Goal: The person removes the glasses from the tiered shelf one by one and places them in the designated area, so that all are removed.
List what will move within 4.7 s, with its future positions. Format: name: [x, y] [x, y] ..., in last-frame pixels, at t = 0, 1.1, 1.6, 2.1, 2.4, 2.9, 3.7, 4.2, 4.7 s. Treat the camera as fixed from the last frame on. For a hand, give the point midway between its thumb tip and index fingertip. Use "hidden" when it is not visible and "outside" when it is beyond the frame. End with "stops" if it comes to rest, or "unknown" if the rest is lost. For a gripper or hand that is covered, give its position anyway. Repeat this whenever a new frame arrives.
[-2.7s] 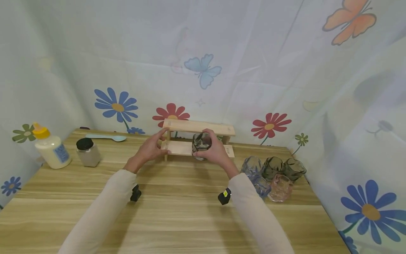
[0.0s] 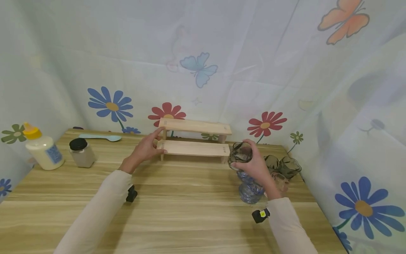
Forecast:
dark green glass cup: [240, 155] [262, 161] [271, 164] [281, 167] [289, 169] [301, 175] [304, 185] [298, 185] [297, 184]
right hand: [232, 151] [254, 156] [264, 158] [273, 161] [280, 163] [292, 167] [296, 177] [289, 180] [287, 178]

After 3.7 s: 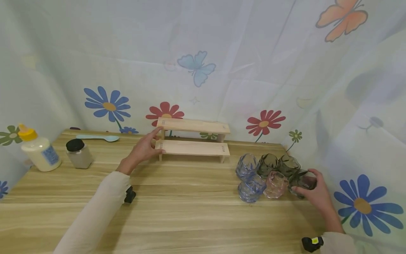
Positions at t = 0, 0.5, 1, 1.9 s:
dark green glass cup: [303, 183] [297, 184] [296, 182] [295, 181]
right hand: [295, 176] [289, 179] stops

